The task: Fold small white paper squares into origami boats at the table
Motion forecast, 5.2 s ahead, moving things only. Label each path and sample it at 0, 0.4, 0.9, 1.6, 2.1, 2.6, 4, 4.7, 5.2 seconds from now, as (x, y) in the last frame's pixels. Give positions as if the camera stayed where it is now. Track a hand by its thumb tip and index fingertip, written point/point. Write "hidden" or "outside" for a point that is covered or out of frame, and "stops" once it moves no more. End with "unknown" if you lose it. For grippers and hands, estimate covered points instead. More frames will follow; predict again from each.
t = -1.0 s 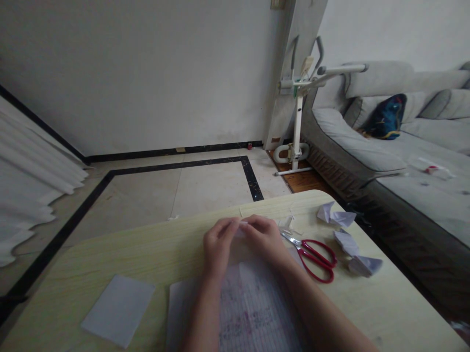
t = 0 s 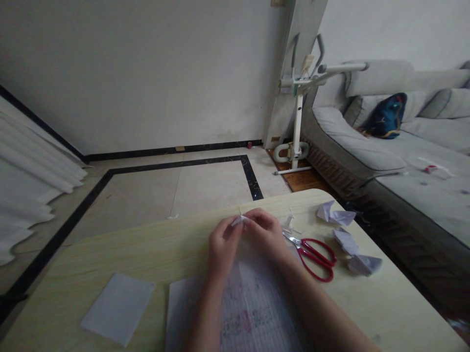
small folded white paper: (240, 220) (241, 218) (239, 217) (241, 224) (241, 225) (238, 229) (235, 232) (232, 230) (236, 231)
left hand: (243, 222)/(242, 218) (240, 221)/(242, 216) (239, 220)/(238, 214) (240, 221)/(244, 222) (239, 222)/(242, 225) (234, 221)/(238, 230) (239, 225)/(241, 234) (238, 225)/(238, 233) (240, 226)/(241, 227)
right hand: (246, 220)/(244, 220) (248, 219)/(245, 215) (246, 220)/(244, 219) (246, 218)/(244, 222) (245, 220)/(245, 224) (243, 226)/(243, 228) (241, 229)/(241, 227) (245, 223)/(245, 222) (246, 222)/(245, 224)

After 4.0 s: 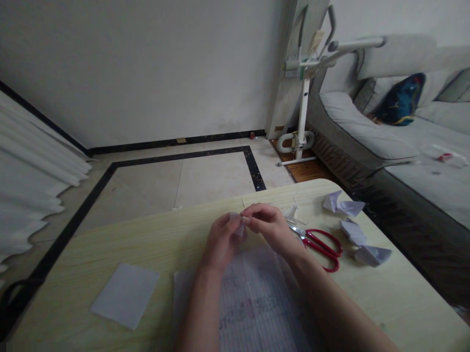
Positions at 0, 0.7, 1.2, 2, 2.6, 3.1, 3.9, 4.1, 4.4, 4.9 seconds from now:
small folded white paper: (238, 223) (235, 221) (239, 222) (233, 221) (232, 215) (240, 218) (247, 214) (249, 215) (251, 215) (244, 212)
left hand: (242, 216)/(244, 225) (240, 216)/(241, 224) (243, 217)/(244, 218) (241, 215)/(241, 225) (235, 210)/(237, 212) (238, 212)/(240, 219) (250, 215)/(248, 215) (248, 217)/(247, 215) (247, 217)/(245, 214) (237, 211)/(237, 211)
right hand: (244, 220)/(244, 218) (248, 214)/(248, 213) (249, 213)/(248, 215) (249, 212)/(248, 214) (245, 219)/(247, 221) (245, 216)/(249, 222) (252, 207)/(255, 213) (253, 209)/(257, 216) (254, 209)/(258, 216) (245, 216)/(248, 221)

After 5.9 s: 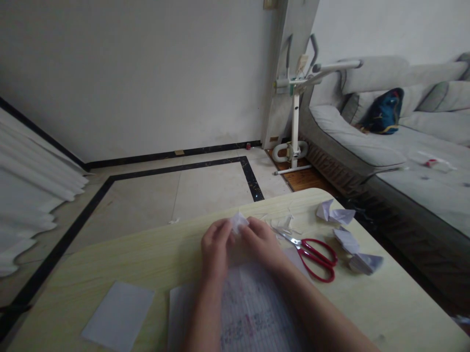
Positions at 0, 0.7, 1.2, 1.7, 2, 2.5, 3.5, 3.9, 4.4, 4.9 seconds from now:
small folded white paper: (239, 223) (244, 234) (245, 237) (246, 237) (240, 231) (239, 227) (239, 223) (239, 227) (239, 230) (235, 231)
left hand: (232, 223)/(232, 224) (238, 227)/(240, 232) (239, 230)/(240, 236) (239, 229)/(239, 240) (234, 226)/(235, 234) (234, 224)/(236, 232) (236, 225)/(236, 226) (236, 224)/(236, 224) (235, 224)/(236, 229) (232, 223)/(232, 225)
right hand: (240, 226)/(241, 236) (247, 224)/(252, 236) (248, 228)/(253, 239) (250, 227)/(257, 238) (241, 230)/(244, 241) (243, 223)/(246, 240) (236, 232)/(237, 239) (241, 232)/(240, 246) (238, 233)/(241, 244) (237, 237)/(243, 246)

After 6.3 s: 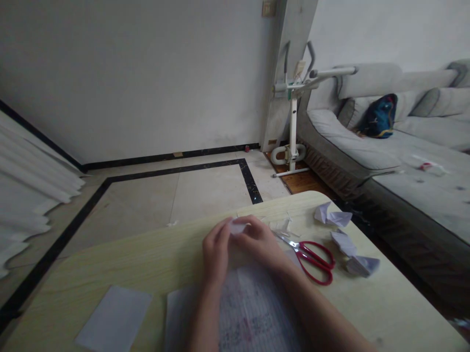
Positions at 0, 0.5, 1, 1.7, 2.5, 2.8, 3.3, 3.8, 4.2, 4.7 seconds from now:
left hand: (230, 225)/(232, 219) (233, 228)/(235, 222) (234, 226)/(234, 226) (233, 225)/(231, 225) (235, 226)/(231, 224) (237, 225)/(236, 222) (233, 224)/(233, 224) (238, 227)/(235, 223) (237, 230)/(235, 224) (237, 238)/(242, 225)
right hand: (236, 235)/(234, 225) (241, 226)/(237, 226) (243, 223)/(242, 233) (243, 222)/(244, 225) (242, 222)/(238, 224) (242, 223)/(237, 229) (241, 223)/(236, 226) (244, 224)/(239, 223) (248, 225)/(247, 227) (251, 229)/(250, 232)

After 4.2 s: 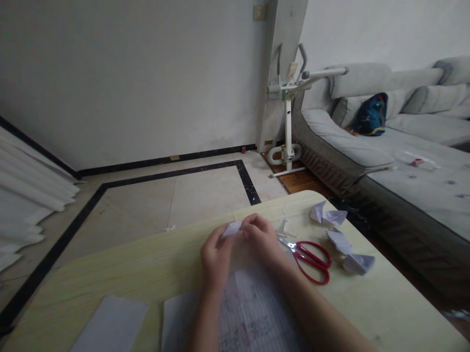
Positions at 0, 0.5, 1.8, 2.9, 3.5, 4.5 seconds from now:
left hand: (234, 233)/(232, 226) (234, 240)/(238, 227) (235, 231)/(237, 237) (237, 231)/(239, 229) (235, 229)/(239, 233) (230, 229)/(231, 237)

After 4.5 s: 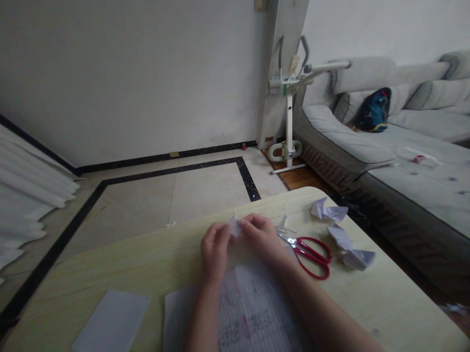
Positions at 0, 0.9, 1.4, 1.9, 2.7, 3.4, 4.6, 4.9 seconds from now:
left hand: (230, 226)/(232, 233) (235, 227)/(237, 235) (233, 226)/(236, 233) (231, 227)/(232, 231) (231, 227)/(233, 243) (235, 228)/(238, 236) (234, 227)/(234, 221) (230, 226)/(232, 221)
right hand: (240, 220)/(241, 230) (241, 221)/(241, 227) (239, 224)/(243, 232) (239, 223)/(243, 234) (241, 224)/(245, 234) (242, 226)/(244, 237) (240, 221)/(242, 226) (238, 229)/(240, 221)

